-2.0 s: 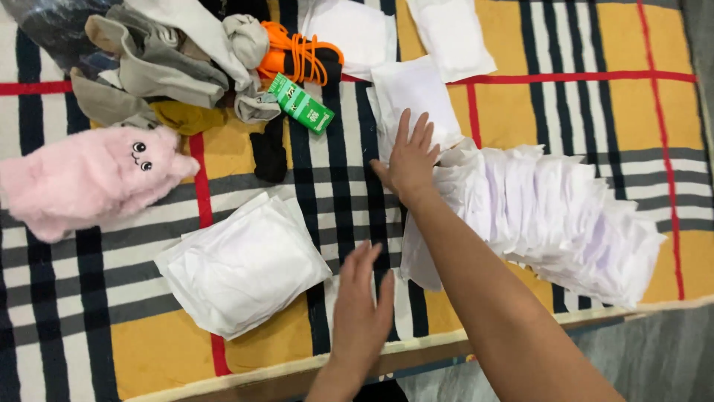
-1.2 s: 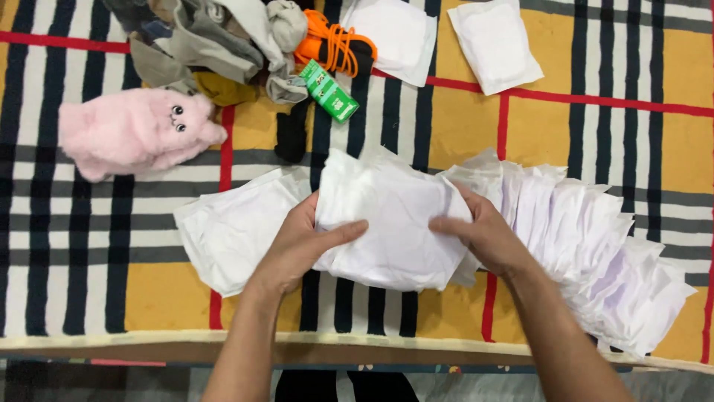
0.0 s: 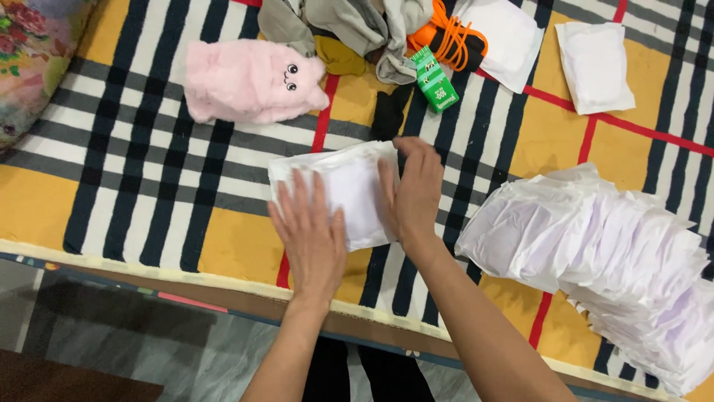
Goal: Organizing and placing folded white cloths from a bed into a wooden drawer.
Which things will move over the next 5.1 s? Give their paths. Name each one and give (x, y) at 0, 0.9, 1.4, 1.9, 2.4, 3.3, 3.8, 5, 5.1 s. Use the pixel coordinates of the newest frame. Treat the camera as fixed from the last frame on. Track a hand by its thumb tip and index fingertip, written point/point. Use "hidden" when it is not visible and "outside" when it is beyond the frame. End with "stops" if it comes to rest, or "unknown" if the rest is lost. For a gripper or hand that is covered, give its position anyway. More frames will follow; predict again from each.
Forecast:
white folded cloth with lilac center: (338, 198) (323, 190) (323, 190) (323, 190) (323, 190) (323, 190) hidden hidden hidden
white folded cloth: (500, 39) (500, 39) (504, 34) (597, 61) (606, 51) (450, 317) (363, 231) (333, 192) (333, 192)
white folded cloth: (595, 67) (595, 67) (595, 67) (595, 67) (638, 80) (403, 219) (345, 180) hidden hidden
left hand: (337, 208)/(318, 172) (404, 196)/(391, 148) (481, 188)/(439, 144) (477, 189)/(431, 148) (478, 190)/(435, 144) (342, 169)/(351, 158) (343, 218)/(306, 178) (348, 199)/(348, 158) (359, 195)/(352, 150)
right hand: (386, 158)/(397, 143) (422, 163)/(420, 128) (526, 45)/(540, 73) (618, 85)/(616, 116) (594, 82)/(623, 105) (528, 301)/(525, 285) (416, 211)/(425, 193) (355, 197)/(352, 159) (387, 194)/(390, 154)

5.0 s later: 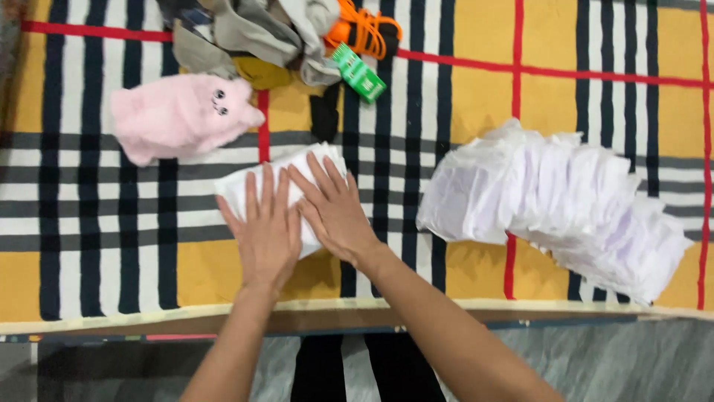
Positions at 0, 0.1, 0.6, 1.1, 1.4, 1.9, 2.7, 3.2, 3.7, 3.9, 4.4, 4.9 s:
bundle of white and lilac folded cloths: (469, 192) (469, 192) (469, 192) (486, 177) (481, 180) (448, 226) (416, 234) (333, 288) (337, 272) stops
small white and lilac folded cloth: hidden hidden hidden hidden hidden hidden (475, 179) (475, 179) (475, 179) (475, 179) (475, 173) (475, 160)
left hand: (294, 207)/(284, 170) (300, 203)/(283, 163) (497, 195)/(467, 175) (519, 182)/(455, 162) (512, 186)/(465, 164) (437, 239)/(428, 208) (435, 292)/(401, 244) (327, 298)/(303, 285) (327, 268)/(297, 260) (327, 274)/(272, 270) (338, 271)/(270, 292) (322, 282)/(254, 294)
right hand: (301, 204)/(289, 170) (329, 194)/(322, 158) (518, 197)/(555, 174) (496, 207)/(526, 181) (540, 190)/(512, 180) (493, 243)/(484, 213) (448, 273)/(465, 210) (352, 283)/(368, 253) (348, 245)/(358, 229) (348, 250)/(358, 230) (445, 209)/(478, 169) (495, 182)/(492, 169)

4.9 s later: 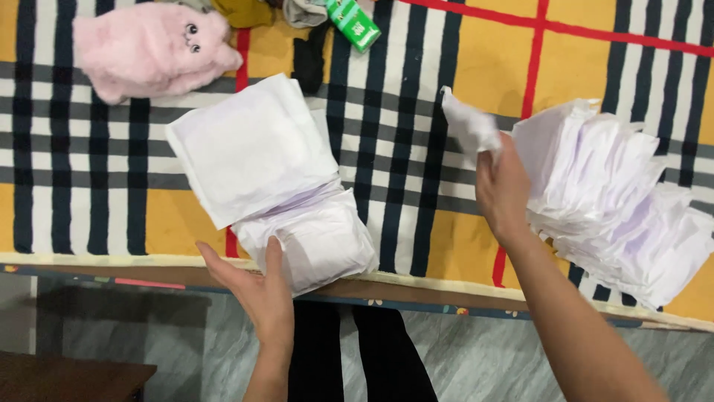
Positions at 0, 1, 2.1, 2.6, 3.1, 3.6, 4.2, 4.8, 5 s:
bundle of white and lilac folded cloths: (310, 240) (310, 240) (310, 240) (310, 240) (310, 240) (318, 250) (347, 242) (281, 290) (180, 364)
small white and lilac folded cloth: (471, 125) (314, 229) (323, 233) (323, 233) hidden hidden hidden hidden hidden
white folded cloth with lilac center: (538, 145) (538, 145) (531, 154) (487, 129) (290, 247) (296, 257) (329, 263) (258, 326) outside
left hand: (271, 240)/(199, 246) (336, 240)/(269, 180) (345, 261)/(285, 178) (228, 169)/(202, 132) (225, 206)/(168, 212) (260, 292)/(258, 294) (292, 290)/(293, 264) (178, 389)/(217, 327) outside
right hand: (487, 149)/(486, 135) (322, 223)/(338, 190) (530, 168)/(564, 145) (559, 121)/(550, 124) (276, 207)/(278, 204) (252, 236)/(251, 194) (297, 262)/(298, 211) (289, 289)/(285, 263) (167, 388)/(173, 318)

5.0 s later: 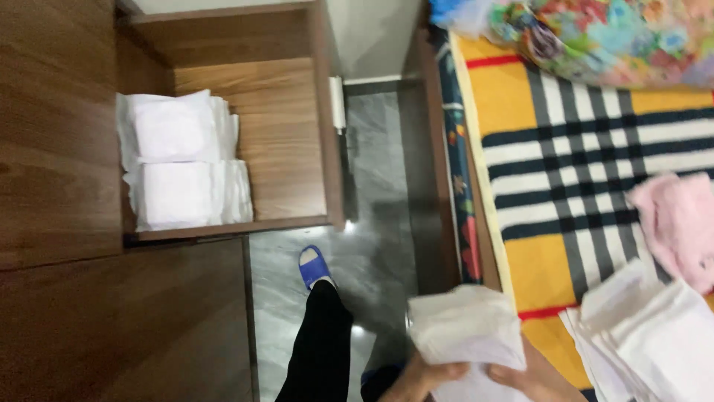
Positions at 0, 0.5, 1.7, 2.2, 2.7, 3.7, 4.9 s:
white folded cloth: (672, 348) (672, 348) (672, 348) (672, 348) (672, 348) (672, 348) (649, 356)
bundle of white and lilac folded cloths: (469, 344) (307, 161) (231, 99) (209, 95) (185, 90) (159, 76) (159, 76)
white folded cloth with lilac center: (474, 363) (218, 112) (159, 39) (147, 47) (123, 43) (151, 55) (151, 55)
left hand: (467, 368)/(464, 318) (204, 116)/(237, 118) (133, 74)/(117, 68) (172, 94)/(124, 106) (157, 92)/(129, 113) (317, 131)/(307, 111) (704, 387)/(634, 365)
right hand: (489, 370)/(489, 313) (239, 114)/(278, 57) (178, 7)/(232, 16) (146, 34)/(197, 60) (123, 24)/(201, 60) (322, 92)/(321, 94) (655, 368)/(685, 355)

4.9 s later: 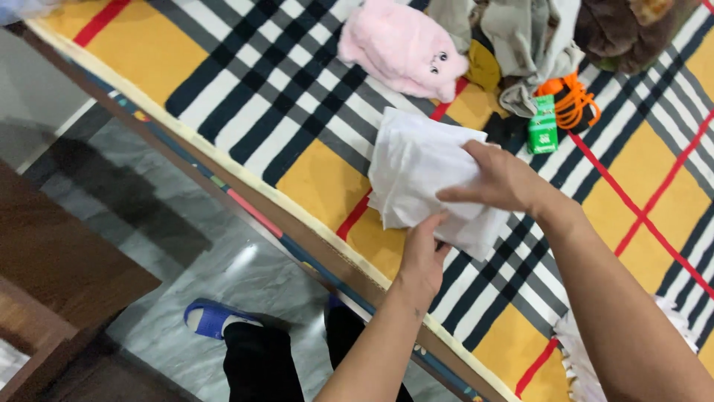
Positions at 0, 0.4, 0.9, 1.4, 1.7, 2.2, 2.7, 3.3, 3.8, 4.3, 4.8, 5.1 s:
stack of white folded cloths: (413, 179) (413, 179) (413, 179) (413, 179) (413, 179) (413, 179) (413, 179) (413, 179) (413, 179) (413, 179) (438, 166) (436, 178)
white folded cloth: (444, 184) (349, 212) outside outside outside outside outside stops
left hand: (455, 196)/(431, 206) (361, 234)/(336, 194) outside outside outside outside outside outside (261, 142)/(228, 100) (393, 172)/(373, 153) (437, 174)/(402, 159) (443, 183)/(391, 180)
right hand: (438, 199)/(459, 164) (389, 204)/(389, 156) (14, 291)/(56, 236) outside outside outside outside outside (288, 138)/(290, 105) (438, 167)/(473, 145) (453, 163)/(471, 172) (442, 163)/(459, 176)

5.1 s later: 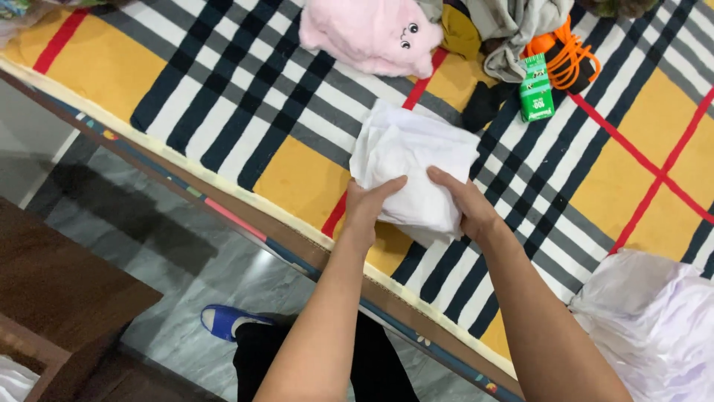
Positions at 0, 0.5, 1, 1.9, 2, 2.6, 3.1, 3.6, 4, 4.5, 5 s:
stack of white folded cloths: (413, 170) (331, 158) (84, 220) outside outside outside outside stops
left hand: (415, 177)/(366, 177) (297, 198)/(288, 178) (17, 253)/(85, 232) outside outside outside outside outside outside outside outside
right hand: (411, 155)/(441, 164) (343, 192)/(405, 154) (17, 275)/(13, 167) outside outside outside outside outside outside outside outside

